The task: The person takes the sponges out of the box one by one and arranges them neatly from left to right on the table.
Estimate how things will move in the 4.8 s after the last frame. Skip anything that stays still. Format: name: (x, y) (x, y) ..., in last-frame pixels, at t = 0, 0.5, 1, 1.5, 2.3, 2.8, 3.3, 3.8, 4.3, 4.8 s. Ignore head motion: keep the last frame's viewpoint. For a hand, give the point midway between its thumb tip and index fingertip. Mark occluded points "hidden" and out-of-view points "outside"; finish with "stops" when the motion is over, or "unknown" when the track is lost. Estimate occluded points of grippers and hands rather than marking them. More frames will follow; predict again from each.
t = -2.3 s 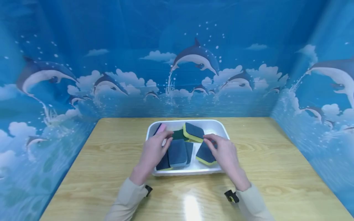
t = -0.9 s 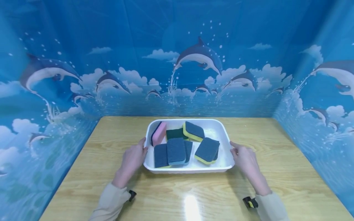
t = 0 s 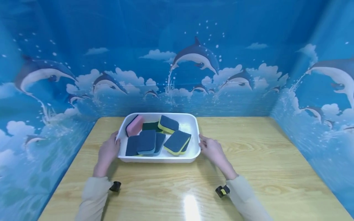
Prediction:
yellow sponge with dark blue pad: (176, 142) (176, 142) (166, 143) (166, 144) (192, 115) (206, 134) (204, 135) stops
yellow sponge with dark blue pad: (184, 148) (184, 148) (184, 148) (184, 148) (184, 148) (184, 148) (184, 148) (184, 148) (184, 148) (161, 145)
right hand: (200, 139) (193, 138) (172, 139) (166, 144) (192, 115) (203, 126) (203, 128) (205, 132) (199, 125) (170, 138)

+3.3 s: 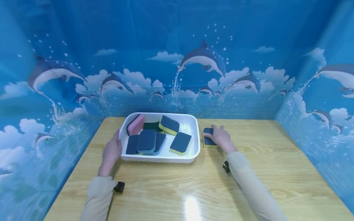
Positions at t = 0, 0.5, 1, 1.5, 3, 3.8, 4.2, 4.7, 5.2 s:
yellow sponge with dark blue pad: (180, 143) (180, 143) (180, 143) (177, 144) (190, 125) (231, 133) (229, 134) (224, 134) (223, 134)
right hand: (208, 130) (211, 134) (205, 127) (176, 139) (193, 125) (231, 132) (228, 135) (224, 135) (224, 136)

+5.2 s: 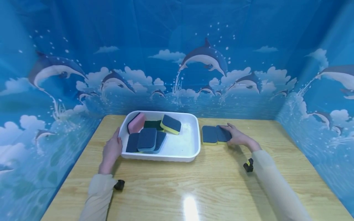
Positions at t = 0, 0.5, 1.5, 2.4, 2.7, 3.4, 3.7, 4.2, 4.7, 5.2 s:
yellow sponge with dark blue pad: (171, 124) (171, 124) (170, 124) (171, 126) (172, 126) (195, 119) (220, 116) (242, 125) (241, 131) (238, 132)
right hand: (224, 135) (217, 131) (176, 125) (175, 127) (176, 127) (199, 119) (224, 116) (245, 125) (243, 133) (240, 134)

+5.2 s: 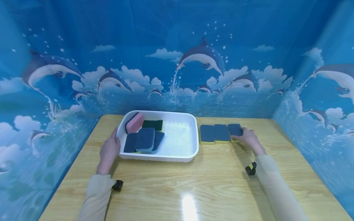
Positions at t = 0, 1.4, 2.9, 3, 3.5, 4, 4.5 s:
light blue sponge with dark blue pad: (145, 139) (146, 139) (170, 141) (170, 141) (168, 138) (169, 134) (204, 117)
yellow sponge with dark blue pad: (130, 143) (134, 143) (150, 145) stops
left hand: (115, 133) (138, 141) (123, 129) (120, 131) stops
right hand: (237, 132) (214, 138) (185, 129) (180, 129) (164, 140) (167, 137) (204, 118)

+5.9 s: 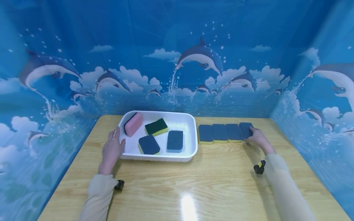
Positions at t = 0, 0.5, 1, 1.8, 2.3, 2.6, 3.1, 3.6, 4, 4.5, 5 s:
light blue sponge with dark blue pad: (175, 141) (175, 141) (175, 141) (173, 140) (174, 139) (175, 135) (197, 124) (210, 144) (207, 154) stops
right hand: (249, 133) (251, 133) (231, 123) (167, 140) (167, 142) (168, 135) (191, 124) (205, 146) (201, 156) (200, 156) (200, 147)

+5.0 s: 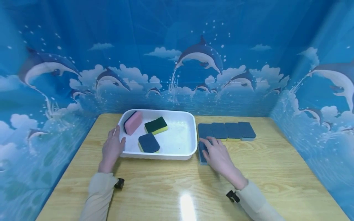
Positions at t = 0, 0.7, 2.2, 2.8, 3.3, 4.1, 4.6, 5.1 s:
yellow sponge with dark blue pad: (149, 143) (148, 143) (177, 133) (225, 138) (225, 149) stops
pink sponge with dark blue pad: (133, 122) (133, 122) (133, 122) (133, 122) (133, 122) (133, 122) (134, 123) (141, 127)
left hand: (119, 131) (119, 131) (120, 131) (120, 131) (120, 131) (122, 128) (129, 126) (141, 131)
right hand: (200, 145) (150, 140) (177, 132) (227, 139) (225, 150) (225, 148) stops

